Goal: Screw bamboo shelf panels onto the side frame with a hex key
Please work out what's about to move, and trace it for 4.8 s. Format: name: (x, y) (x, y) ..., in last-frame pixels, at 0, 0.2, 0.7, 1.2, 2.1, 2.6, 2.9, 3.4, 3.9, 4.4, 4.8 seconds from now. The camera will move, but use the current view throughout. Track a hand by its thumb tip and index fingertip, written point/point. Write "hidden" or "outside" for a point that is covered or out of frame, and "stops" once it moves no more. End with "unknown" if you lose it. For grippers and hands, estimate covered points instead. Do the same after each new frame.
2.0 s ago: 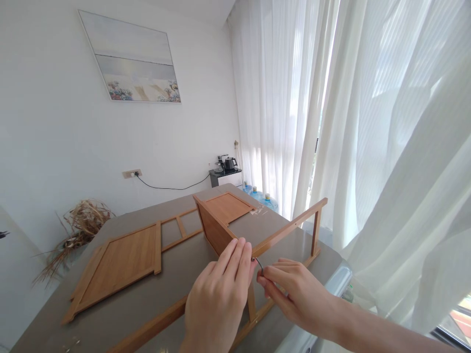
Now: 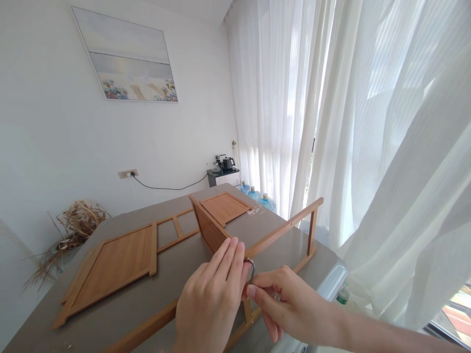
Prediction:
right hand: (247, 288)/(263, 323) (244, 286)/(251, 320) (246, 288)/(251, 323) (250, 286)/(260, 304) (270, 269)/(258, 270) (277, 258)/(262, 258) (280, 256)/(263, 257) (276, 257)/(263, 257) (251, 292)/(254, 302) (256, 285)/(256, 294) (265, 273)/(260, 277)

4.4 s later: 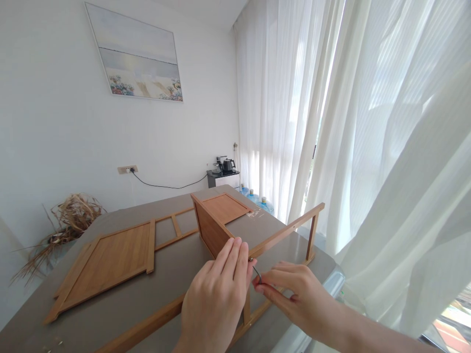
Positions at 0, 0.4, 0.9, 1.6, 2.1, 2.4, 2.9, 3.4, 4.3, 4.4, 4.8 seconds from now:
right hand: (260, 285)/(259, 295) (269, 274)/(263, 277) (272, 271)/(264, 272) (272, 270)/(264, 271) (261, 282)/(262, 297) (253, 287)/(257, 302) (254, 288)/(256, 307) (251, 284)/(253, 304) (267, 277)/(260, 279) (267, 277)/(260, 279) (271, 272)/(264, 276)

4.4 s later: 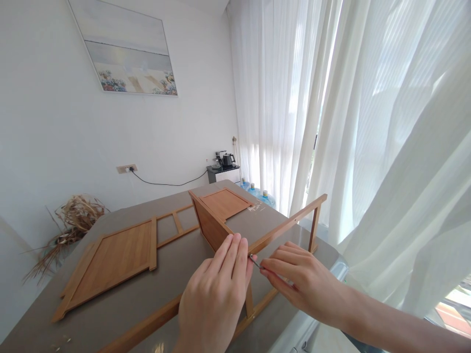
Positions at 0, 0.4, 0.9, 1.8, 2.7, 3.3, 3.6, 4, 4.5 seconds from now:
right hand: (268, 272)/(260, 274) (271, 268)/(264, 271) (278, 259)/(277, 270) (262, 277)/(266, 291) (272, 265)/(271, 272) (271, 261)/(275, 272) (278, 257)/(281, 271) (289, 251)/(282, 264) (257, 287)/(259, 305)

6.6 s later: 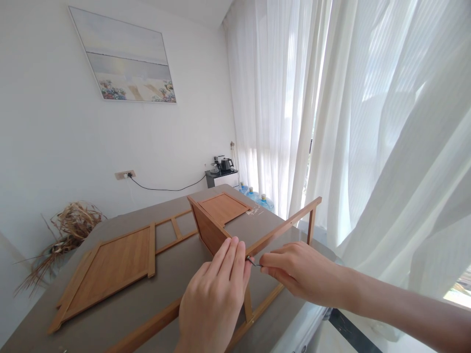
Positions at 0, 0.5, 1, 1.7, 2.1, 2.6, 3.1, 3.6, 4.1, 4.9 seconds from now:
right hand: (267, 268)/(275, 279) (251, 281)/(262, 301) (267, 267)/(268, 276) (279, 257)/(275, 270) (289, 256)/(278, 266) (284, 257)/(277, 266) (254, 286)/(268, 302) (264, 278)/(265, 287) (273, 266)/(269, 272) (278, 261)/(281, 273)

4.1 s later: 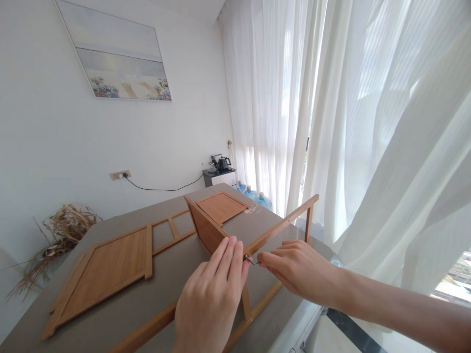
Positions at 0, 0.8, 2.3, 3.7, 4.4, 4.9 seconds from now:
right hand: (270, 264)/(266, 270) (275, 259)/(278, 271) (276, 262)/(280, 274) (270, 269)/(271, 279) (273, 264)/(272, 273) (285, 260)/(280, 271)

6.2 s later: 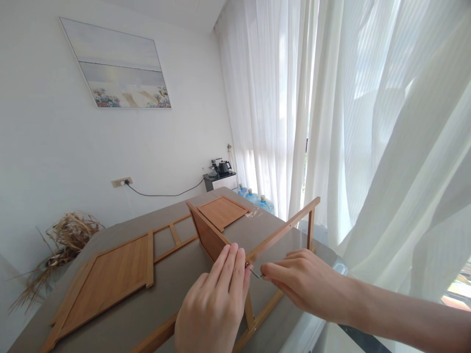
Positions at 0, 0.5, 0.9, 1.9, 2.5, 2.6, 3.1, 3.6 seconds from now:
right hand: (273, 277)/(273, 285) (284, 263)/(281, 273) (288, 256)/(280, 266) (277, 250)/(269, 251) (276, 271)/(279, 279) (273, 275)/(275, 282) (267, 280)/(271, 288) (277, 269)/(278, 279)

